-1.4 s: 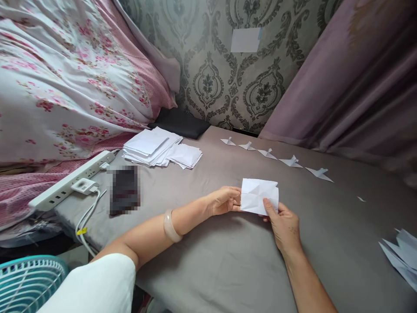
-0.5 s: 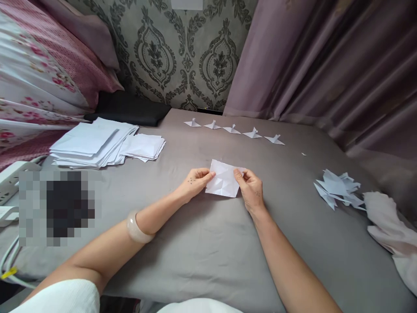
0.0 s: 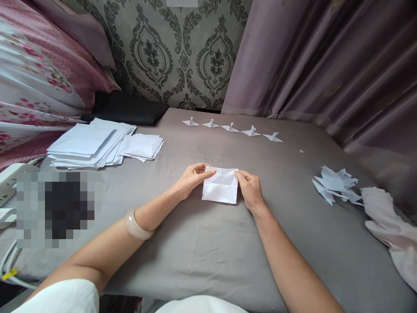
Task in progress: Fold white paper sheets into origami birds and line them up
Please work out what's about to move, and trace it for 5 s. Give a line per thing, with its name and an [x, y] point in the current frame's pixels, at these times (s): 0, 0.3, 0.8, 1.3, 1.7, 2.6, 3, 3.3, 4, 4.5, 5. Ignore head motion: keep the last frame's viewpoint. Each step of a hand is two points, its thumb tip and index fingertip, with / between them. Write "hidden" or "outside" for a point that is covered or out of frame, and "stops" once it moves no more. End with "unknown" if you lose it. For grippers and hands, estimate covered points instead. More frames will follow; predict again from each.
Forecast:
creased white paper square: [220, 185] [217, 188] [221, 189] [218, 185] [214, 179] [216, 177] [215, 177] [217, 177] [216, 178] [221, 177] [215, 172]
left hand: [217, 172]/[216, 172] [217, 172]/[211, 175] [212, 173]/[213, 168] [207, 171]/[209, 164] [203, 167]/[204, 162] [207, 178]/[199, 185] [205, 180]/[199, 181] [207, 186]/[212, 187] [210, 183]/[203, 189] [220, 185]/[217, 182] [213, 168]/[209, 167]
right hand: [235, 171]/[232, 181] [228, 173]/[227, 174] [235, 175]/[232, 177] [234, 187]/[228, 173] [231, 191]/[219, 175] [226, 179]/[229, 184] [226, 179]/[231, 183] [228, 179]/[231, 179] [229, 180]/[230, 181] [236, 178]/[234, 174] [240, 181]/[239, 163]

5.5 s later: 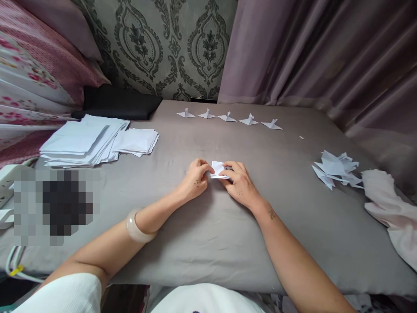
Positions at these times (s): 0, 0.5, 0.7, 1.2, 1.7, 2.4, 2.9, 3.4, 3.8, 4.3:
left hand: [205, 178]/[215, 174] [212, 170]/[211, 174] [212, 171]/[210, 175] [211, 174]/[215, 176] [213, 176]/[214, 177] [214, 176]/[211, 176] [211, 176]/[209, 179] [212, 170]/[208, 176] stops
right hand: [222, 178]/[217, 178] [224, 171]/[225, 177] [223, 171]/[227, 177] [223, 172]/[224, 170] [225, 173]/[220, 166] [226, 176]/[219, 175] [224, 178]/[222, 177] [224, 172]/[225, 176] stops

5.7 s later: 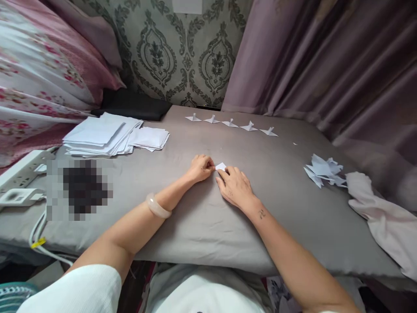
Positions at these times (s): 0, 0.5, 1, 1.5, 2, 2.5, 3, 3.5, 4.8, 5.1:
creased white paper square: [220, 167] [222, 168] [222, 167] [233, 160] [232, 160] [229, 160] [229, 160] [228, 159] [233, 163] [228, 166]
left hand: [214, 167]/[213, 168] [215, 168]/[213, 169] [219, 169]/[216, 168] [226, 162]/[226, 163] [227, 164]/[228, 160] [226, 161]/[226, 158] [225, 161]/[228, 158] [224, 159]/[226, 156] [231, 171]/[235, 156] [226, 167]/[230, 159]
right hand: [218, 178]/[218, 173] [216, 179]/[217, 171] [224, 176]/[226, 178] [244, 154]/[238, 157] [231, 165]/[232, 156] [232, 162]/[231, 154] [232, 161]/[232, 154] [235, 160]/[232, 159] [232, 165]/[235, 169] [230, 166]/[233, 170]

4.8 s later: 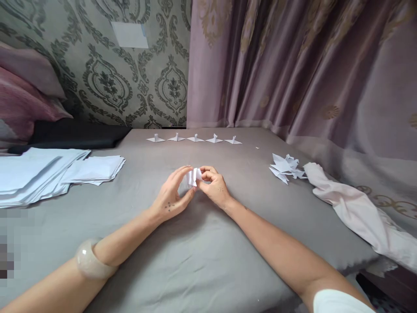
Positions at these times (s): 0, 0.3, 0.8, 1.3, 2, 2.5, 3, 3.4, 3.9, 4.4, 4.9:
left hand: [193, 187]/[195, 170] [187, 184]/[191, 174] [188, 176]/[188, 175] [187, 178]/[187, 179] [191, 194]/[194, 186] [190, 194]/[190, 199] [195, 188]/[192, 192] [196, 188]/[192, 192] [198, 188]/[194, 191] [199, 188]/[193, 191] [196, 188]/[189, 189]
right hand: [194, 180]/[199, 184] [192, 182]/[196, 186] [203, 169]/[206, 172] [201, 177]/[204, 171] [207, 186]/[197, 192] [208, 193]/[203, 196] [207, 189]/[204, 192] [208, 190]/[206, 193] [207, 189]/[208, 191] [210, 189]/[203, 191] [201, 199]/[199, 195]

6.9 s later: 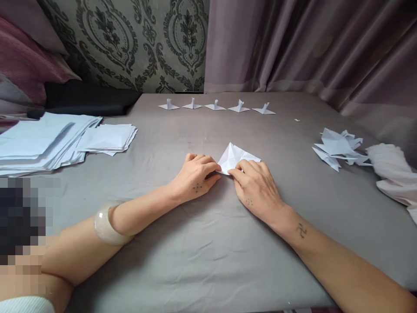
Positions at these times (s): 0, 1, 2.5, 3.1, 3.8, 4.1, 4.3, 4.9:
creased white paper square: [235, 159] [230, 157] [228, 157] stops
left hand: [219, 175]/[220, 174] [214, 167]/[214, 170] [211, 177]/[228, 174] [204, 177]/[213, 183] [208, 171]/[205, 175] [207, 172]/[204, 176] [206, 175]/[203, 179] [202, 176]/[202, 180]
right hand: [237, 175]/[231, 177] [235, 166]/[232, 172] [237, 180]/[228, 172] [234, 183]/[225, 175] [228, 183]/[223, 177] [225, 184]/[223, 179] [224, 185]/[223, 178] [220, 183]/[220, 179]

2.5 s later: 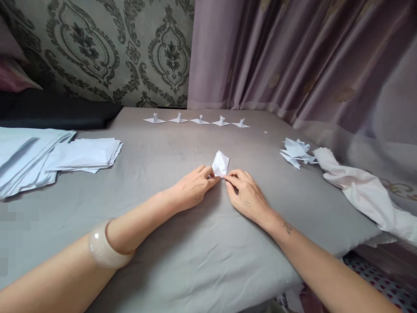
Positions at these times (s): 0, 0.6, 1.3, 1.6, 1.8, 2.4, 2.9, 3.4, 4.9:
creased white paper square: [220, 164] [217, 165] [219, 165] [219, 165] [218, 165] [218, 165] [218, 166] [219, 166] [208, 164]
left hand: [207, 183]/[221, 180] [201, 184]/[209, 189] [203, 179]/[200, 183] [202, 180]/[200, 184] [202, 183]/[199, 187] [199, 183]/[198, 188] [199, 178]/[202, 185] [202, 175]/[215, 172] [208, 178]/[204, 183]
right hand: [230, 183]/[221, 177] [229, 186]/[219, 181] [223, 187]/[217, 183] [221, 189]/[217, 184] [220, 189]/[217, 184] [216, 188]/[215, 185] [232, 180]/[230, 189] [225, 179]/[225, 161] [218, 166]/[213, 162]

